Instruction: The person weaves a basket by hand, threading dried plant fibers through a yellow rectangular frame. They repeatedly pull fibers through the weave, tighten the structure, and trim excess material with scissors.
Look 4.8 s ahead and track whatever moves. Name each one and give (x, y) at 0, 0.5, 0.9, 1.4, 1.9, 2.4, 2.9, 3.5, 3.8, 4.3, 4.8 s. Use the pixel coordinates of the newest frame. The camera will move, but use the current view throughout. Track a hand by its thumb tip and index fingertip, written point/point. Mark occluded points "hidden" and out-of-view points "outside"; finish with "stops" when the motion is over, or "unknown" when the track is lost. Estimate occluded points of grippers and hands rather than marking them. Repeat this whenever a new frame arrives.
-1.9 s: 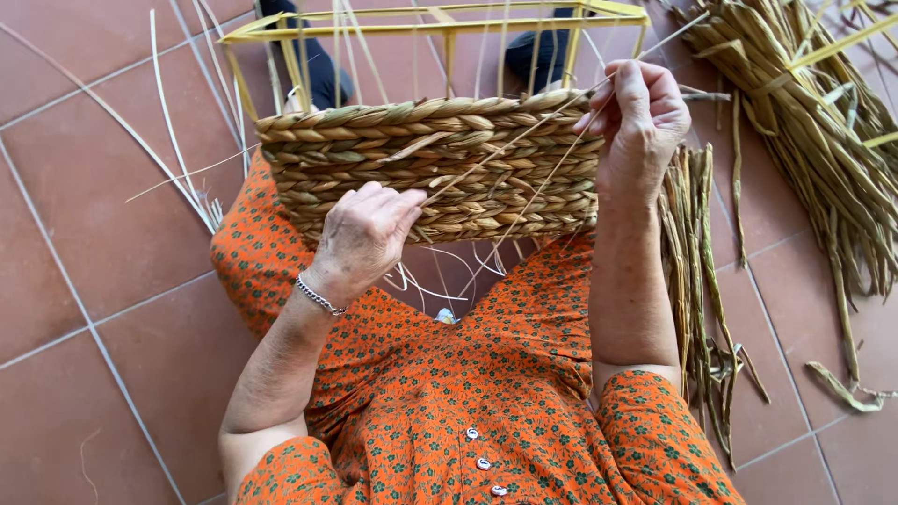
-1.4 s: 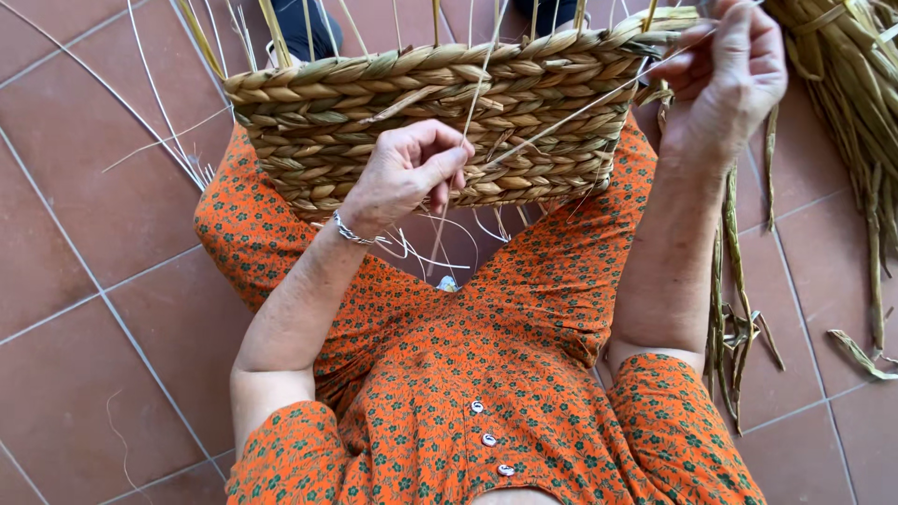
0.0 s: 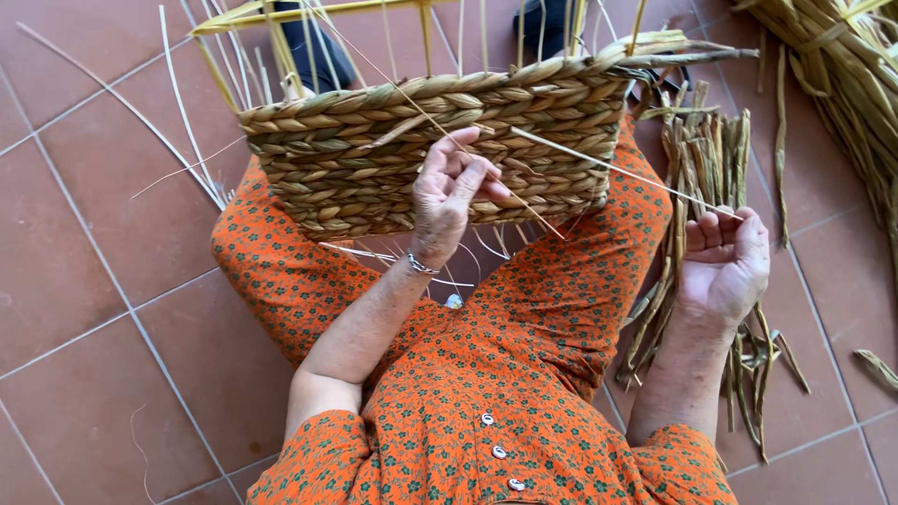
woven basket on yellow frame: (432, 137) (432, 137) (432, 137) (411, 149) (432, 138) (426, 124) (417, 123) (414, 129) (413, 127) (411, 138) (402, 150)
long thin pale stick: (442, 133) (473, 134) (657, 196) (769, 213) (801, 231) (714, 168) (707, 143) (686, 106) (671, 94) (700, 64) (697, 58)
left hand: (479, 167)/(476, 138) (510, 183)/(512, 161) (606, 250)/(622, 240) (654, 108)/(707, 61) (702, 33)/outside outside (674, 46)/(680, 31) (582, 63)/(592, 70) (606, 134)/(645, 113) (638, 27)/outside (628, 87)/(615, 28)
right hand: (760, 222)/(749, 214) (879, 441)/(893, 414) (655, 211)/(673, 171) (709, 205)/(711, 186) (762, 223)/(762, 208) (618, 107)/(625, 87) (628, 101)/(624, 94) (643, 39)/(634, 61) (636, 28)/(629, 43) (658, 18)/(617, 24) (647, 48)/(640, 50)

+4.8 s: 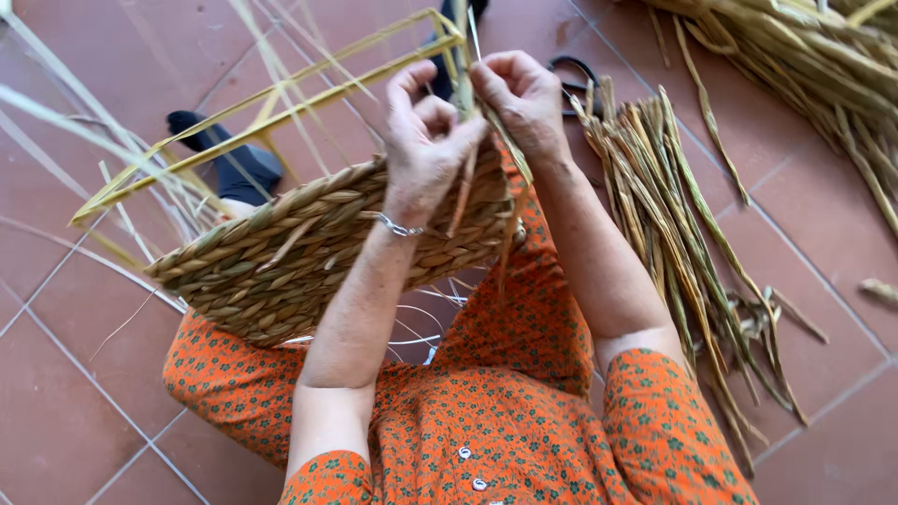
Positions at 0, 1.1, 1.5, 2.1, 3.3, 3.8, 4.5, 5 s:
woven basket on yellow frame: (330, 224) (337, 225) (338, 217) (312, 221) (330, 209) (337, 210) (327, 214) (327, 214)
dried fiber strands, first bunch: hidden (678, 179) (615, 118) (610, 117) (561, 46) (554, 51) (494, 61) (365, 163)
left hand: (472, 116)/(437, 70) (374, 207)/(349, 202) (226, 246)/(272, 221) (385, 144)/(389, 132) (327, 129)/(310, 133) (417, 95)/(395, 71) (352, 117)/(330, 132) (154, 357)/(127, 381)
right hand: (487, 66)/(485, 67) (666, 103)/(666, 98) (570, 28)/(565, 22) (560, 24)/(554, 17) (520, 62)/(514, 39) (523, 64)/(520, 49) (499, 77)/(507, 52) (498, 65)/(510, 49)

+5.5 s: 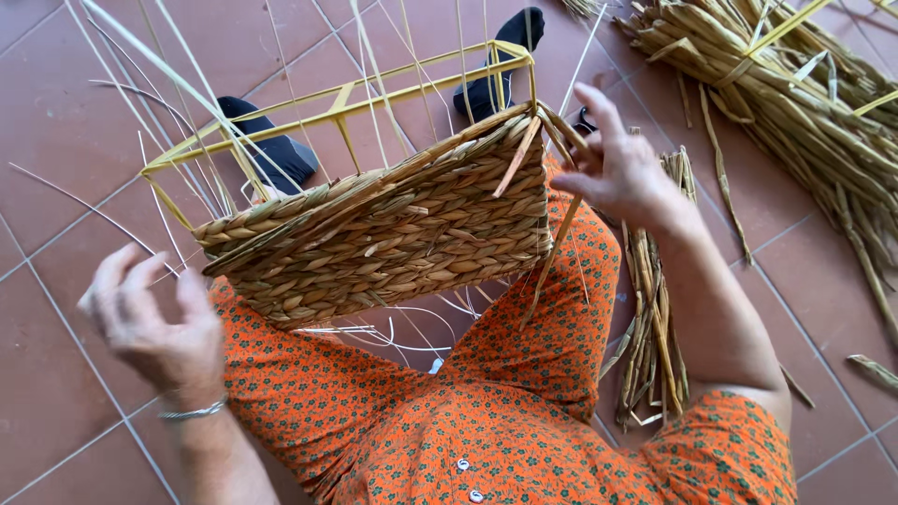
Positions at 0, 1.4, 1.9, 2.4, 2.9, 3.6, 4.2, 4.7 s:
woven basket on yellow frame: (376, 208) (368, 214) (368, 219) (370, 216) (367, 216) (358, 221) stops
dried fiber strands, first bunch: (393, 180) (363, 190) (452, 146) (434, 151) (396, 170) (331, 184) (354, 58) (339, 146)
left hand: (196, 273)/(176, 267) (497, 82)/(478, 84) (503, 181)/(500, 147) (429, 151)/(430, 139) (385, 188)/(373, 166) (404, 156)/(400, 137) (446, 104)/(443, 102) (416, 178)/(371, 128)
right hand: (560, 175)/(581, 91) (508, 100)/(514, 77) (499, 104)/(505, 101) (488, 108)/(512, 113) (484, 94)/(509, 81) (477, 136)/(472, 119) (481, 117)/(475, 102) (461, 120)/(461, 115)

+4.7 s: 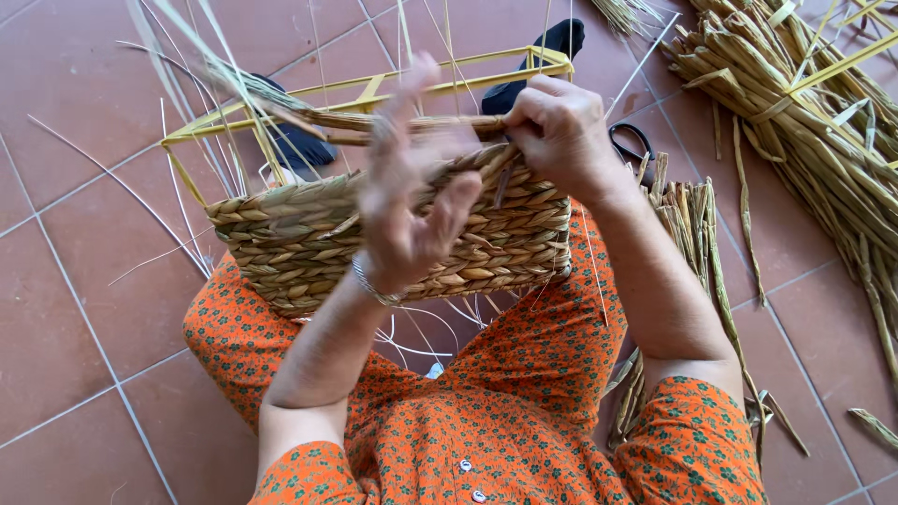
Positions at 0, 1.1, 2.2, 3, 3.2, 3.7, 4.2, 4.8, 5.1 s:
dried fiber strands, first bunch: (379, 129) (390, 238) (363, 174) (350, 208) (347, 224) (368, 174) (353, 185) (312, 142) (325, 94)
left hand: (472, 171)/(436, 115) (353, 251)/(370, 209) (406, 202)/(405, 189) (478, 121)/(467, 119) (476, 122)/(481, 126) (450, 169)/(439, 121) (452, 201)/(475, 166) (429, 141)/(430, 116) (465, 118)/(456, 108)
right hand: (510, 121)/(513, 116) (505, 125)/(501, 122) (498, 170)/(487, 140) (503, 142)/(503, 129) (505, 140)/(503, 126) (492, 163)/(491, 151) (479, 123)/(479, 109) (467, 147)/(467, 136) (478, 145)/(478, 132)

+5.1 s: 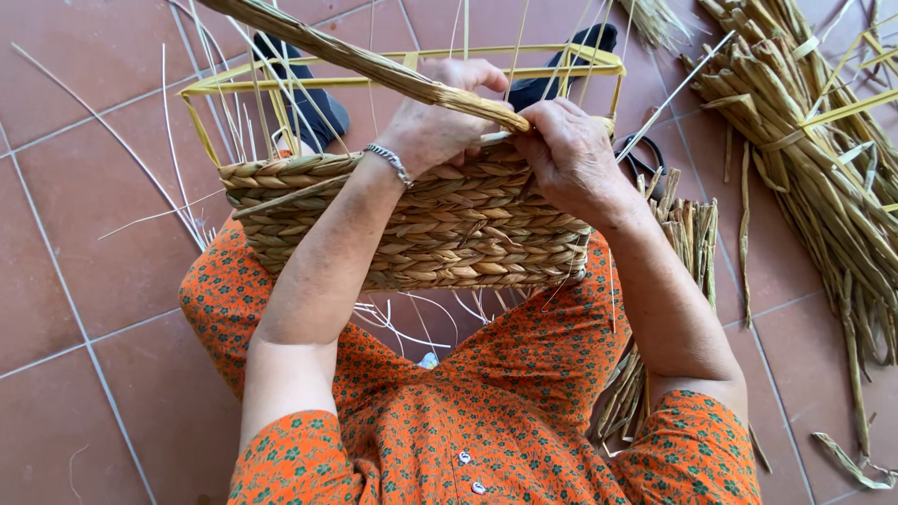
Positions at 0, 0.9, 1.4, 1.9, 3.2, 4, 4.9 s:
dried fiber strands, first bunch: (372, 66) (372, 160) (378, 174) (392, 186) (452, 224) (431, 247) (357, 191)
left hand: (505, 110)/(496, 99) (445, 152)/(426, 121) (433, 156)/(425, 146) (432, 201)/(421, 164) (454, 171)/(467, 169) (406, 169)/(390, 162) (444, 199)/(448, 176)
right hand: (517, 138)/(519, 125) (501, 147)/(498, 140) (497, 145)/(501, 135) (498, 118)/(509, 111) (481, 133)/(481, 124) (470, 125)/(481, 108) (463, 154)/(470, 139)

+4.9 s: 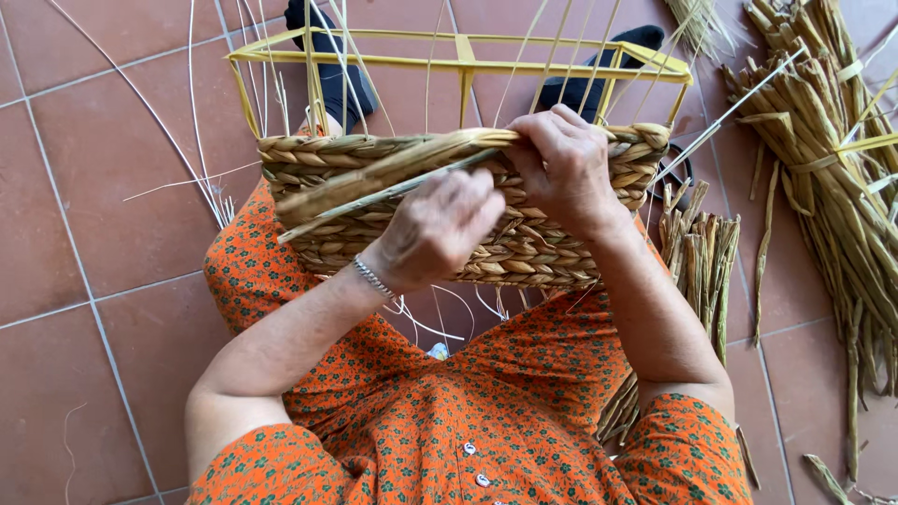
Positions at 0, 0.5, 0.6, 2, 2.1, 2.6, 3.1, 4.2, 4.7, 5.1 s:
woven basket on yellow frame: (452, 187) (463, 186) (461, 179) (458, 181) (461, 180) (465, 178) (468, 180) (558, 188) (486, 177) (500, 178)
dried fiber strands, second bunch: hidden hidden hidden hidden hidden hidden hidden (732, 334) (713, 249) (529, 270)
left hand: (484, 190)/(492, 168) (472, 109)/(479, 121) (444, 144)/(468, 157) (453, 143)/(442, 123) (458, 139)/(441, 104) (473, 107)/(476, 103) (450, 104)/(455, 85) (453, 151)/(440, 139) (435, 147)/(412, 126) (353, 166)/(331, 148)
right hand: (506, 146)/(517, 131) (514, 154)/(518, 133) (515, 145)/(523, 121) (484, 150)/(484, 127) (488, 135)/(495, 121) (479, 122)/(487, 107) (590, 163)/(591, 142) (741, 299)/(745, 297) (721, 247)/(720, 245) (511, 233)/(514, 225)

